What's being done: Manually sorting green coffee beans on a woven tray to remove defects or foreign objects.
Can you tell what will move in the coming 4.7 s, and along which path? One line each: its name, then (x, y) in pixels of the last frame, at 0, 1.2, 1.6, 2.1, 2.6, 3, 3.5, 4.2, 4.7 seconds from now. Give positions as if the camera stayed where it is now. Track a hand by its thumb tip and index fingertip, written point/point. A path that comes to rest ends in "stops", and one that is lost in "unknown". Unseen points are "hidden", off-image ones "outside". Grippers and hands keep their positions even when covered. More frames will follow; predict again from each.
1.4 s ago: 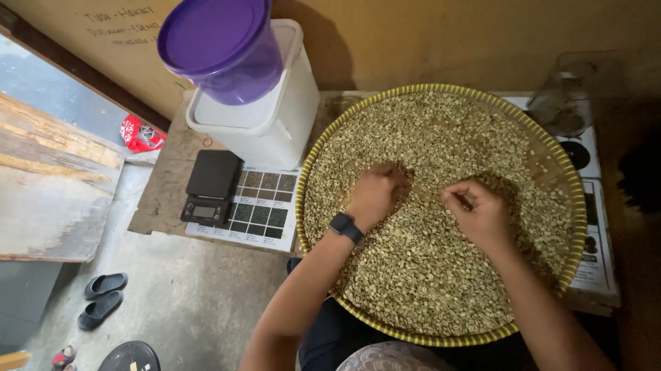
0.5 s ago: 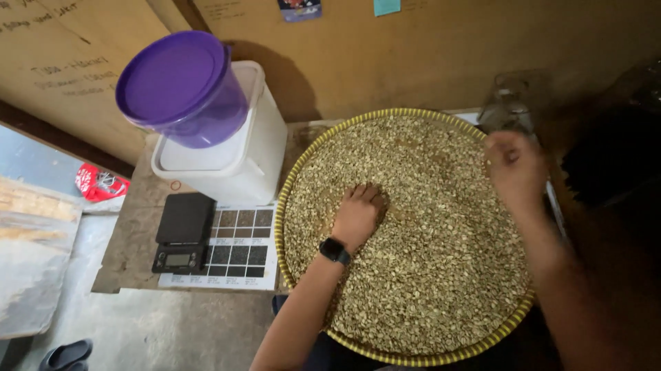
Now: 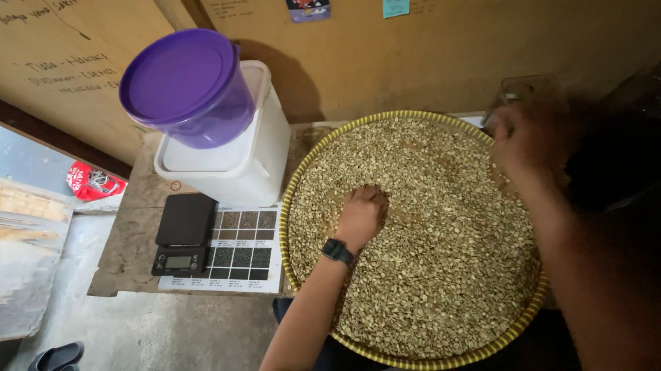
left hand: (384, 210)/(382, 206) (393, 203)/(390, 202) (394, 208)/(394, 206) (390, 208)/(390, 202) (393, 204)/(392, 198) (393, 199)/(394, 201) (394, 195)/(392, 196) (391, 195)/(394, 195) (405, 213)/(402, 210)
right hand: (500, 128)/(497, 125) (441, 186)/(439, 184) (418, 209)/(413, 206) (399, 209)/(404, 210) (402, 204)/(404, 200) (519, 121)/(517, 117) (479, 135)/(479, 128) (402, 194)/(399, 193) (474, 149)/(474, 146)

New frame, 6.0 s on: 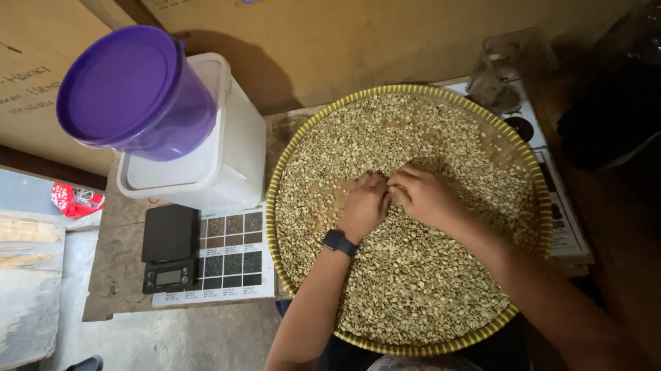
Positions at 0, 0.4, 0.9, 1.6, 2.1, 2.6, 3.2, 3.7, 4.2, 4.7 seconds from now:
left hand: (391, 194)/(388, 191) (387, 185)/(391, 185) (394, 192)/(397, 187) (399, 198)/(402, 197) stops
right hand: (397, 187)/(392, 185) (394, 184)/(390, 182) (431, 150)/(429, 147) (446, 160)/(441, 161) (416, 201)/(416, 202) (416, 197)/(417, 197) (417, 197)/(417, 195) (520, 78)/(519, 78) (459, 157)/(459, 158) (435, 174)/(436, 175)

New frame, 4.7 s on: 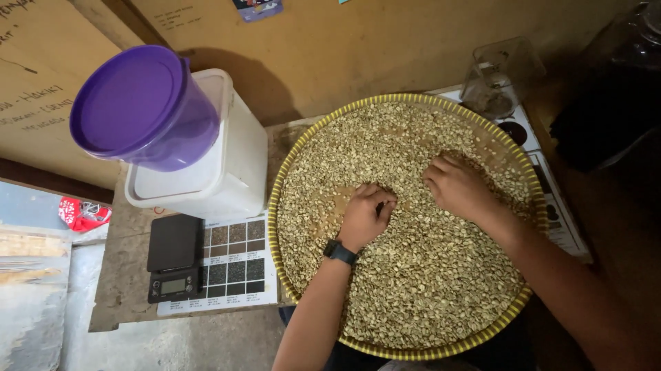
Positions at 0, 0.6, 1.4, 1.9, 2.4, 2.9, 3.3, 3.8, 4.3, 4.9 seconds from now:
left hand: (393, 203)/(395, 202) (393, 205)/(395, 203) (393, 206)/(395, 203) (394, 207)/(394, 203) (394, 205)/(396, 203) (393, 202)/(395, 201) (356, 180)/(361, 179) (377, 183)/(353, 159) (396, 191)/(371, 159) (396, 190)/(372, 160)
right hand: (429, 178)/(430, 179) (493, 80)/(497, 70) (409, 183)/(414, 184) (408, 184)/(414, 185) (473, 105)/(476, 106) (454, 122)/(449, 114) (390, 195)/(379, 169) (400, 192)/(380, 186) (406, 176)/(402, 170) (405, 176)/(405, 174)

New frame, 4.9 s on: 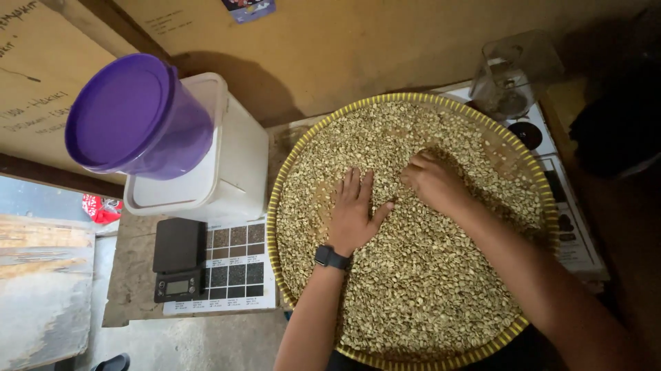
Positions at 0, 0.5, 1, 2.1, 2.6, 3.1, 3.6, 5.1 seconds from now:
left hand: (392, 201)/(369, 168) (392, 201)/(370, 169) (390, 202)/(369, 169) (387, 206)/(367, 173) (389, 204)/(368, 172) (389, 204)/(368, 173) (388, 204)/(368, 172) (360, 170)/(341, 148)
right hand: (407, 182)/(408, 180) (406, 179)/(411, 176) (399, 177)/(405, 180) (521, 65)/(522, 62) (406, 180)/(400, 180) (403, 185)/(404, 185) (401, 183)/(403, 184) (438, 165)/(434, 156)

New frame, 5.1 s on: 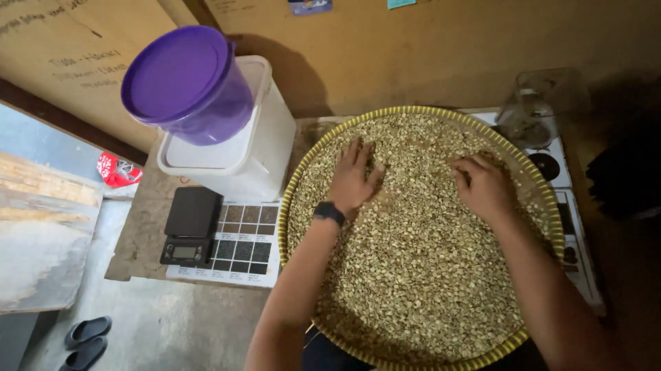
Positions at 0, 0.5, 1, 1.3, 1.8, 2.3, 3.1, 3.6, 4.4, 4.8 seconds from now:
left hand: (384, 165)/(369, 143) (454, 213)/(447, 185) (455, 278)/(445, 229) (488, 329)/(492, 277) (443, 248)/(436, 215) (386, 205)/(386, 187) stops
right hand: (458, 174)/(456, 165) (460, 170)/(454, 167) (457, 183)/(453, 179) (462, 182)/(456, 177) (458, 183)/(456, 181) (450, 198)/(453, 189) (447, 210)/(441, 201) (437, 207)/(433, 198) (439, 194)/(438, 191) (514, 145)/(505, 143)

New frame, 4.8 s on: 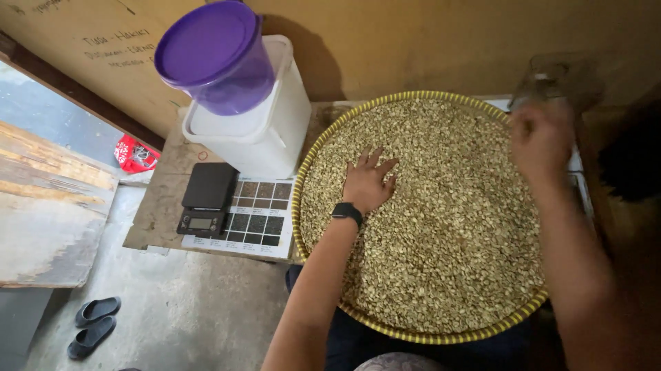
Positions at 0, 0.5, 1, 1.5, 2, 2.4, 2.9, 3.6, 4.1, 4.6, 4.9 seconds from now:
left hand: (393, 178)/(394, 161) (419, 199)/(418, 169) (371, 176)/(348, 147) (456, 221)/(434, 180) (446, 314)/(463, 275) (421, 234)/(425, 204) (407, 181)/(404, 160) stops
right hand: (524, 123)/(516, 121) (538, 100)/(540, 93) (484, 212)/(487, 181) (474, 223)/(485, 196) (479, 222)/(488, 195) (475, 223)/(485, 197) (485, 235)/(482, 216) (420, 235)/(419, 232) (412, 232)/(414, 228) stops

